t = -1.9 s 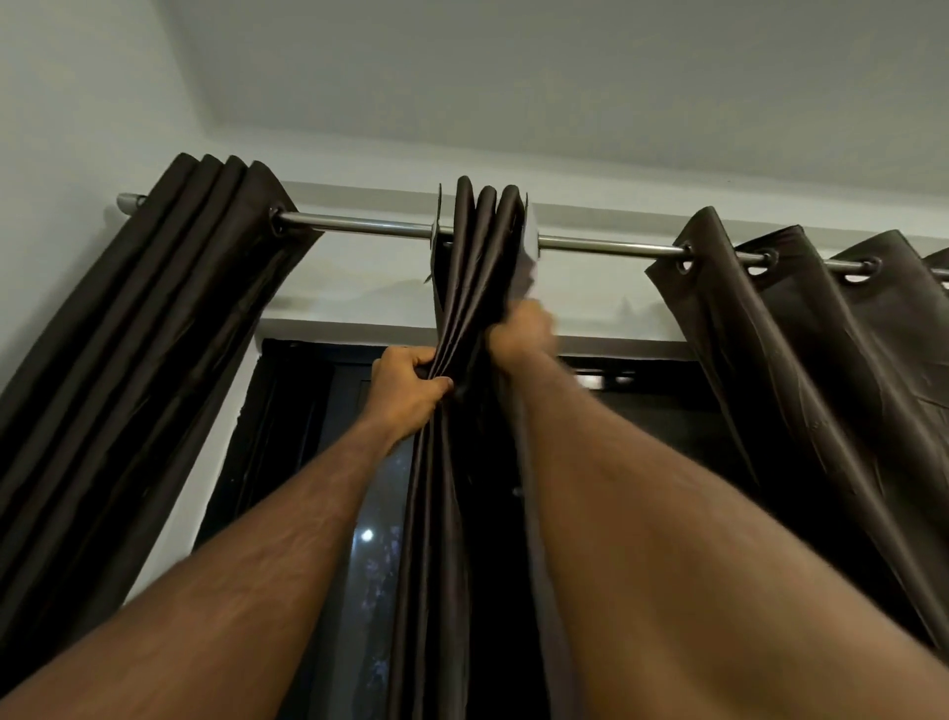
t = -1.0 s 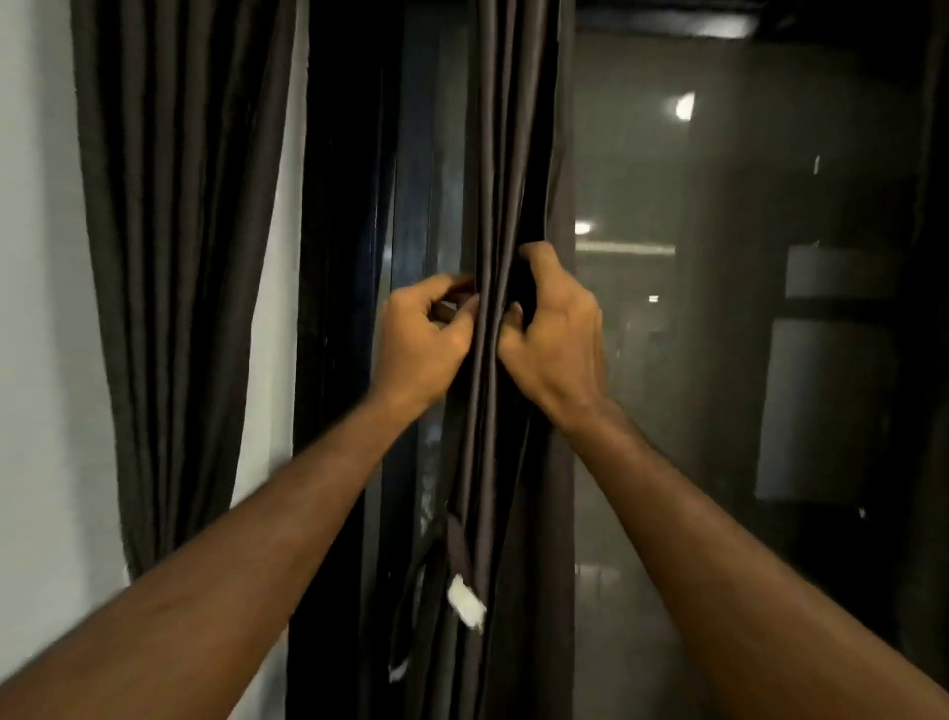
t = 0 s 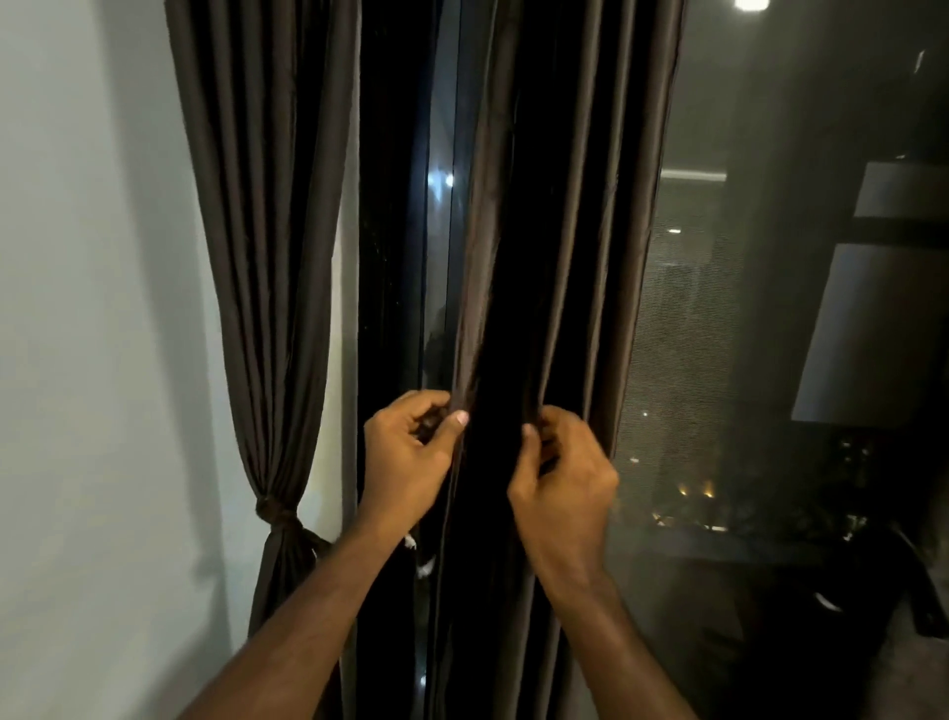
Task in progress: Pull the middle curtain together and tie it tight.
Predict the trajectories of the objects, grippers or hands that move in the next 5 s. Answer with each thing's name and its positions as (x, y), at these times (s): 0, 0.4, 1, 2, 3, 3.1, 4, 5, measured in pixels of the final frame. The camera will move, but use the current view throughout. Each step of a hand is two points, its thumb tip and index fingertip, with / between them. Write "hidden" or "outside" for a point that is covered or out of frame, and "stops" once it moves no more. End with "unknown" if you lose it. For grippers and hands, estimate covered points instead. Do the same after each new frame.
dark brown curtain: (543, 356) (550, 348) (538, 357) (515, 349) (533, 360) (539, 361) (568, 363) (561, 362)
left hand: (460, 413)/(464, 405) (484, 434)/(492, 430) (472, 421)/(471, 442) (449, 413)/(446, 426) (477, 432)/(485, 436) (479, 430)/(490, 436) (455, 419)/(444, 444) (518, 448)/(531, 464)
right hand: (533, 427)/(541, 410) (498, 460)/(496, 467) (512, 465)/(532, 439) (441, 463)/(432, 456) (489, 477)/(481, 468) (492, 482)/(481, 472) (658, 475)/(662, 470) (524, 492)/(515, 476)

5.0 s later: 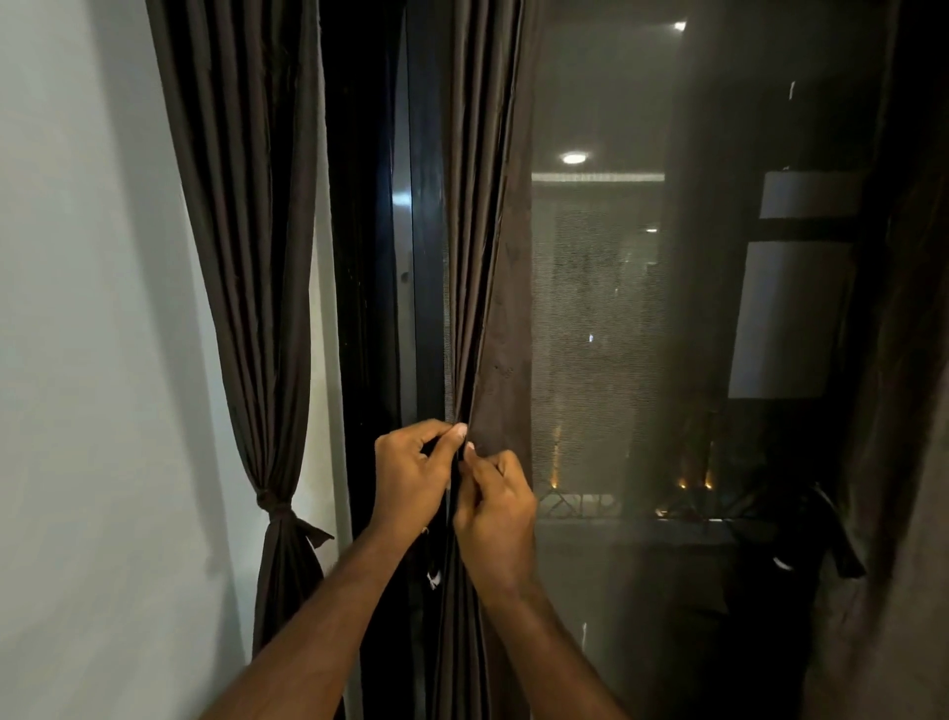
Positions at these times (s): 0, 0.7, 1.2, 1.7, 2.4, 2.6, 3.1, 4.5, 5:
dark brown curtain: (489, 356) (482, 362) (472, 360) (478, 362) (476, 357) (468, 360) (467, 359) (458, 355) (454, 352)
left hand: (459, 426)/(469, 438) (445, 425)/(437, 448) (454, 418)/(445, 440) (463, 423)/(457, 443) (443, 431)/(437, 441) (437, 428)/(429, 436) (445, 428)/(445, 437) (430, 423)/(433, 438) (428, 431)/(427, 442)
right hand: (468, 462)/(461, 450) (515, 434)/(526, 418) (468, 464)/(465, 469) (454, 468)/(445, 464) (517, 449)/(519, 438) (498, 457)/(501, 446) (440, 474)/(433, 455) (437, 474)/(428, 458) (420, 485)/(400, 465)

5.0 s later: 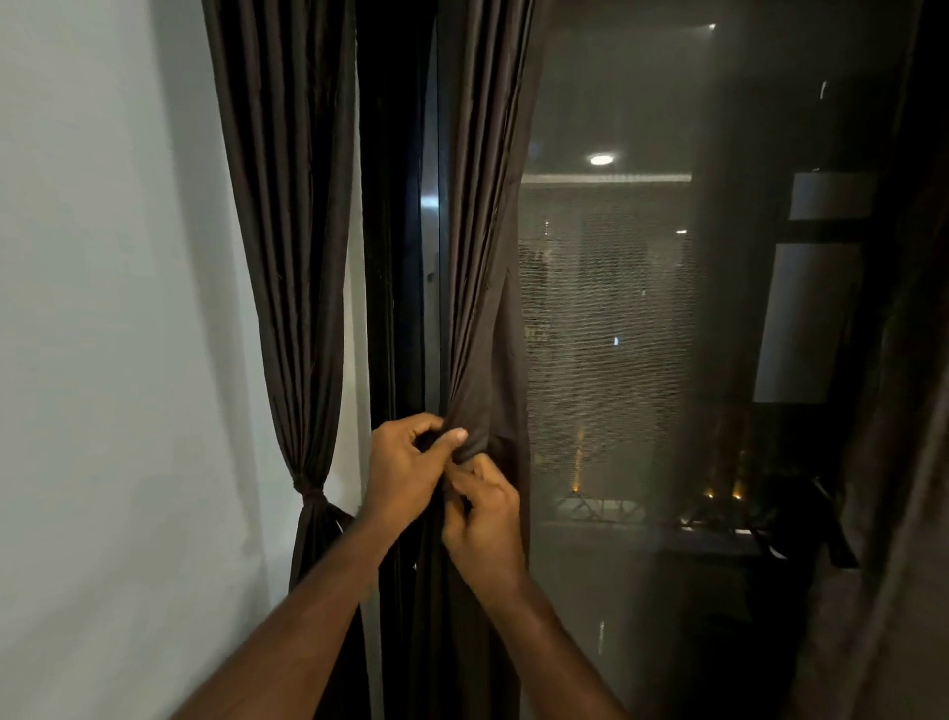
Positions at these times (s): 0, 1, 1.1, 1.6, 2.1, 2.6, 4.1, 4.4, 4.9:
dark brown curtain: (486, 356) (470, 361) (470, 361) (470, 351) (467, 349) (459, 346) (483, 347) (482, 350) (498, 359)
brown tie strap with white ends: (432, 548) (432, 548) (432, 548) (432, 548) (432, 548) (432, 548) (465, 464) (463, 444) (488, 451)
left hand: (461, 431)/(460, 441) (451, 430)/(458, 431) (452, 426)/(459, 445) (456, 423)/(444, 406) (448, 417)/(442, 396) (441, 428)/(435, 438) (483, 463)/(463, 456) (444, 444)/(452, 467) (484, 466)/(493, 472)
right hand: (453, 481)/(433, 463) (461, 465)/(453, 448) (456, 468)/(444, 452) (460, 476)/(446, 458) (452, 471)/(438, 446) (481, 455)/(471, 444) (465, 441)/(451, 460) (460, 471)/(457, 475) (500, 459)/(499, 453)

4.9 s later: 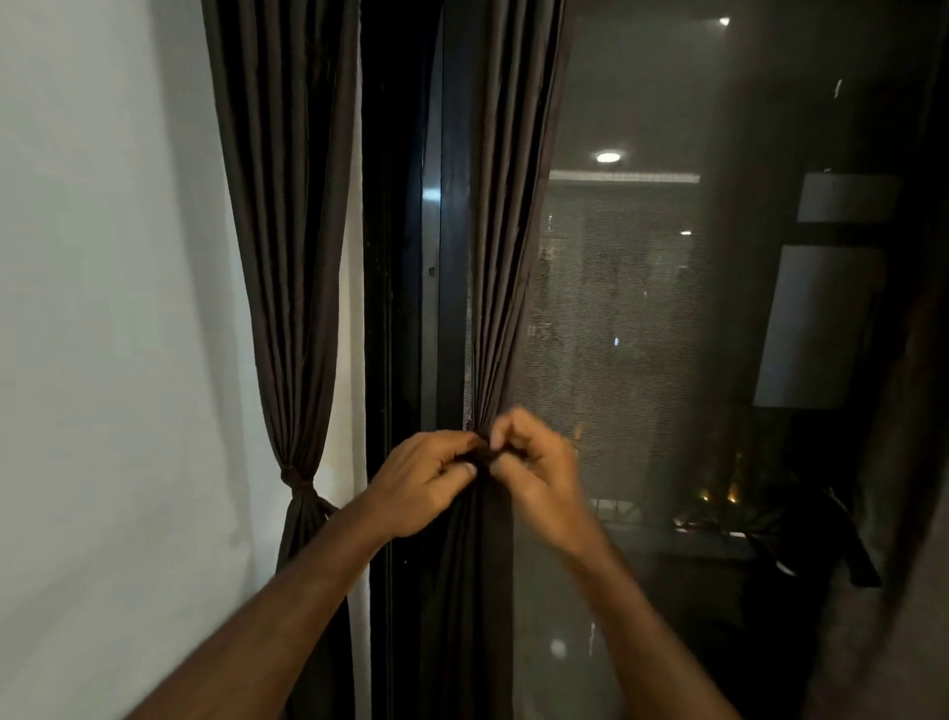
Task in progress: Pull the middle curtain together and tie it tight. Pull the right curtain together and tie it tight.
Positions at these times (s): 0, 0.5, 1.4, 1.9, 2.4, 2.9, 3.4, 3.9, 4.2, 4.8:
dark brown curtain: (497, 356) (490, 350) (490, 348) (495, 349) (485, 340) (476, 364) (503, 405) outside stops
brown tie strap with white ends: (483, 453) (486, 418) (482, 447) (473, 448) (477, 410) (467, 412) (493, 410) (541, 395) (541, 395) hidden
left hand: (480, 466)/(489, 472) (485, 427)/(475, 460) (472, 434)/(483, 442) (473, 422)/(475, 446) (463, 376)/(473, 391) (443, 347)/(445, 374) (470, 388)/(470, 374) (646, 372)/(628, 400) (832, 335)/(794, 360) outside
right hand: (497, 459)/(495, 453) (485, 459)/(490, 410) (486, 462)/(487, 466) (475, 439)/(482, 472) (497, 425)/(517, 467) (490, 460)/(512, 499) (513, 448)/(530, 470) (685, 435)/(690, 436) (892, 392)/(886, 392) outside

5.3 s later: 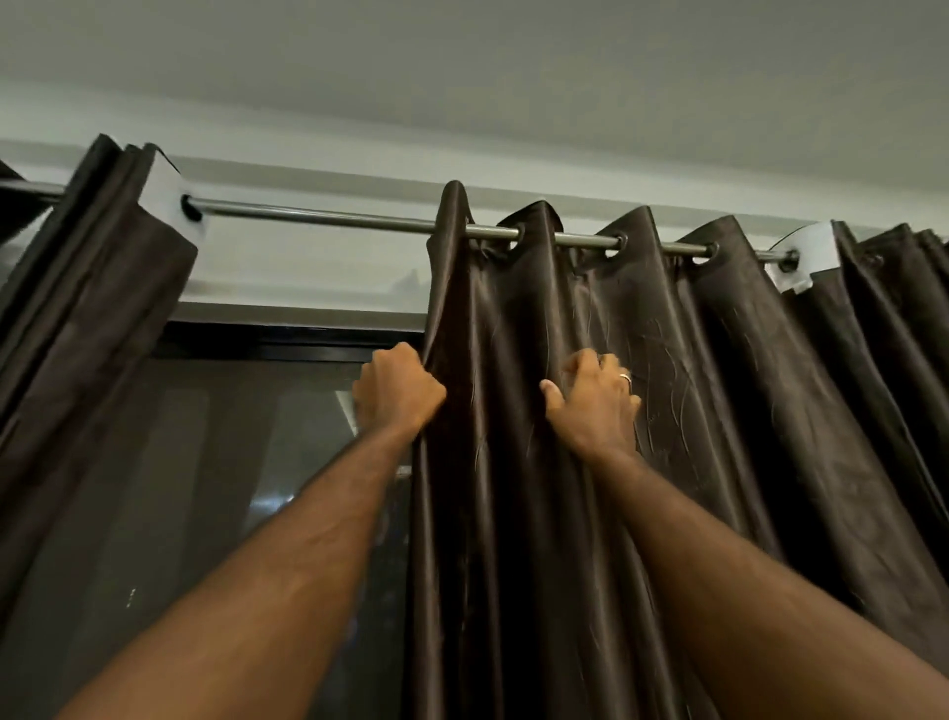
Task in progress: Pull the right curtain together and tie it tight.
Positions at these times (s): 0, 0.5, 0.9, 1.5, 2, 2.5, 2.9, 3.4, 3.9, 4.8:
dark brown curtain: (615, 445) (659, 437) (593, 436) (609, 440) (584, 433) (485, 443) (491, 444) (410, 441) (351, 507) outside
left hand: (422, 380)/(416, 380) (428, 351)/(431, 359) (404, 364)/(399, 376) (463, 374)/(454, 377) (436, 382)/(435, 377) (464, 378)/(447, 382) (439, 389)/(441, 372) (389, 382)/(401, 365) (367, 422)/(370, 397) outside
right hand: (543, 382)/(571, 371) (558, 380)/(562, 366) (411, 358)/(408, 349) (556, 344)/(595, 330) (512, 367)/(517, 349) (462, 364)/(444, 356) (538, 375)/(539, 354) (427, 359)/(419, 350) (370, 439)/(367, 429) outside

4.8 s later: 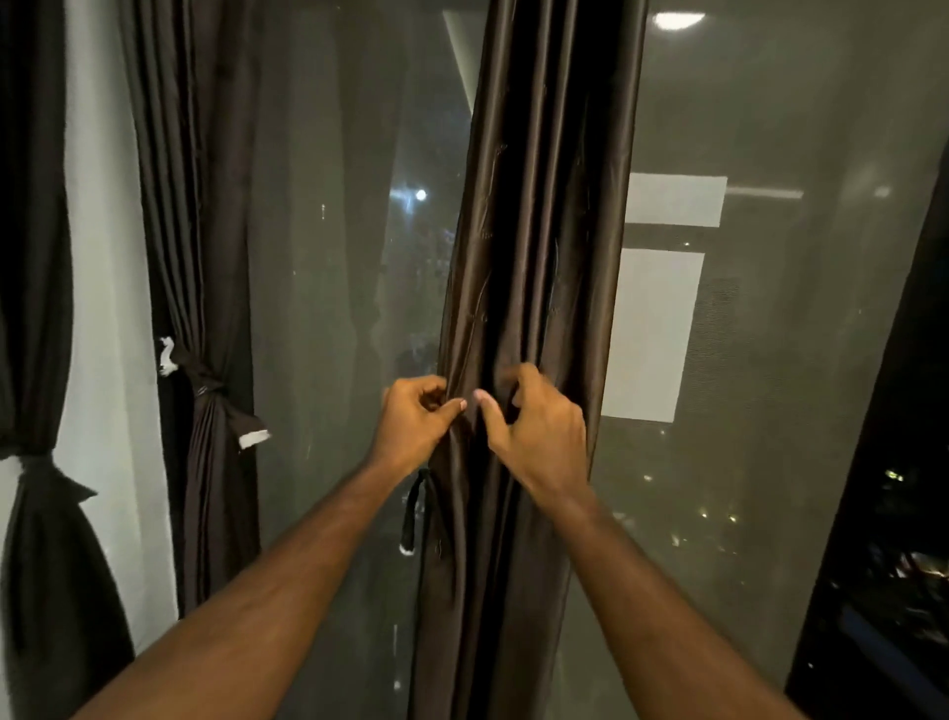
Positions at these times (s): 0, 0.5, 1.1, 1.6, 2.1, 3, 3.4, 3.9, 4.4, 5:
dark brown curtain: (522, 356) (524, 404) (530, 424) (530, 434) (520, 423) (509, 439) (492, 432) (497, 447) (490, 443) (475, 433)
left hand: (465, 401)/(433, 417) (449, 473)/(437, 468) (471, 535)/(477, 516) (474, 501)/(450, 536) (411, 484)/(401, 521) (435, 501)/(424, 520) (438, 507)/(434, 512) (431, 529)/(432, 524) (445, 530)/(431, 541) (416, 518)/(405, 533)
right hand: (486, 394)/(512, 387) (520, 483)/(524, 467) (494, 533)/(487, 517) (486, 551)/(473, 532) (510, 526)/(512, 519) (439, 552)/(435, 538) (507, 555)/(506, 559) (445, 553)/(439, 563) (436, 567)/(432, 553) (479, 540)/(501, 522)

